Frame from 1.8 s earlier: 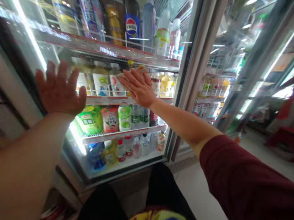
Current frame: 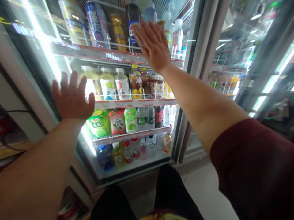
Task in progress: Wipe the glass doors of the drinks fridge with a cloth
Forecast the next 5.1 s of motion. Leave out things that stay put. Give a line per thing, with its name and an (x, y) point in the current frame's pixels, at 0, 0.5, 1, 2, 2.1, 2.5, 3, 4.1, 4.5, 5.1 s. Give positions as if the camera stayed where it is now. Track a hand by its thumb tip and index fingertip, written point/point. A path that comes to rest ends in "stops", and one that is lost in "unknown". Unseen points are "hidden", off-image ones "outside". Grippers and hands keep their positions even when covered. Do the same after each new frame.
beige cleaning cloth: (150, 33) (176, 55) (169, 80) (127, 90) (119, 76) (139, 76) (152, 68) (160, 49) (136, 36) (114, 40)
right hand: (141, 46)/(135, 30) (167, 65)/(164, 51) (164, 87)/(157, 78) (166, 100)/(163, 90) stops

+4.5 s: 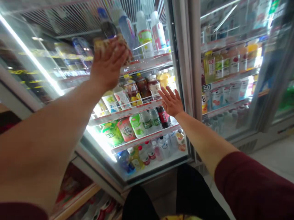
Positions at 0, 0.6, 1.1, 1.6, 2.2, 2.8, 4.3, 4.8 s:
beige cleaning cloth: (113, 50) (92, 63) (45, 60) (48, 88) (78, 126) (87, 90) (150, 84) (143, 47)
left hand: (118, 61)/(122, 48) (104, 77)/(106, 62) (71, 79)/(57, 55) (72, 100)/(54, 81) (94, 135)/(88, 120) (105, 106)/(98, 90) (158, 97)/(163, 86) (157, 64)/(156, 49)

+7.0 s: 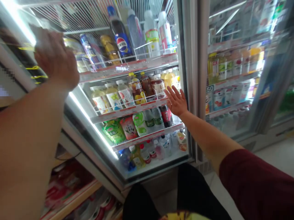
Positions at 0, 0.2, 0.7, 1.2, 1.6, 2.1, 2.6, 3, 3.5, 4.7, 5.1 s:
beige cleaning cloth: (50, 43) (62, 56) (40, 68) (60, 102) (86, 127) (85, 99) (111, 95) (138, 87) (160, 81) (139, 53) (124, 15)
left hand: (82, 63)/(58, 38) (82, 70)/(60, 47) (62, 76)/(43, 62) (82, 111)/(65, 97) (103, 133)/(89, 121) (105, 112)/(96, 97) (125, 109)/(125, 96) (146, 103)/(150, 89) (166, 94)/(172, 83) (144, 66)/(146, 46) (133, 30)/(129, 6)

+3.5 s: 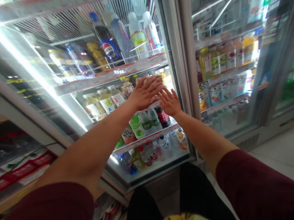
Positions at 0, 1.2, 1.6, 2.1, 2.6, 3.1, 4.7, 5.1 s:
beige cleaning cloth: (150, 83) (125, 57) (104, 20) (84, 46) (54, 55) (26, 75) (127, 101) (143, 85)
left hand: (157, 96)/(162, 84) (132, 69)/(131, 49) (116, 34)/(109, 10) (102, 65)/(98, 43) (84, 76)/(75, 53) (53, 85)/(32, 66) unknown
right hand: (159, 101)/(154, 92) (160, 101)/(154, 92) (160, 101)/(155, 92) (160, 101)/(155, 92) (161, 101)/(155, 92) (161, 101)/(155, 92) (123, 113)/(114, 105) (142, 99)/(131, 91)

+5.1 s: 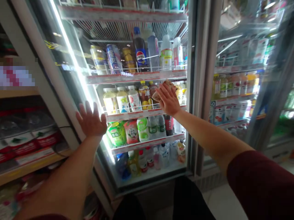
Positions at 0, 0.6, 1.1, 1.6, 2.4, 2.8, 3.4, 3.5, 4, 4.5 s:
beige cleaning cloth: (164, 91) (184, 103) (183, 70) (176, 54) (151, 54) (132, 53) (106, 56) (104, 56) (100, 81) (107, 92)
right hand: (160, 103)/(152, 94) (177, 110)/(174, 101) (176, 81)/(178, 68) (167, 59)/(172, 47) (143, 62)/(143, 46) (124, 61)/(123, 45) (104, 72)/(91, 56) (101, 74)/(89, 59) (96, 96)/(86, 88) (105, 105)/(97, 99)

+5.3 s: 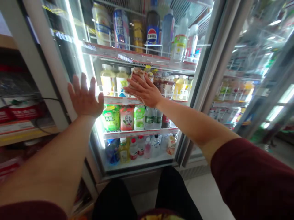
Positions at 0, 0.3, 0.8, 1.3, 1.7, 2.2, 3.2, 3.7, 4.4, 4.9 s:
beige cleaning cloth: (140, 79) (154, 84) (176, 78) (193, 78) (202, 60) (186, 32) (87, 7) (114, 9) (138, 9) (52, 7)
left hand: (104, 95)/(93, 77) (104, 94)/(93, 77) (105, 95)/(92, 76) (103, 95)/(90, 77) (104, 95)/(91, 77) (105, 95)/(92, 78) (102, 95)/(93, 79) (101, 95)/(90, 79) (93, 96)/(86, 78) (98, 99)/(84, 82)
right hand: (137, 94)/(123, 87) (150, 94)/(140, 87) (167, 90)/(163, 81) (183, 85)/(184, 75) (191, 64)/(195, 52) (174, 30)/(179, 14) (72, 38)/(57, 12) (111, 20)/outside (129, 23)/outside (49, 22)/outside

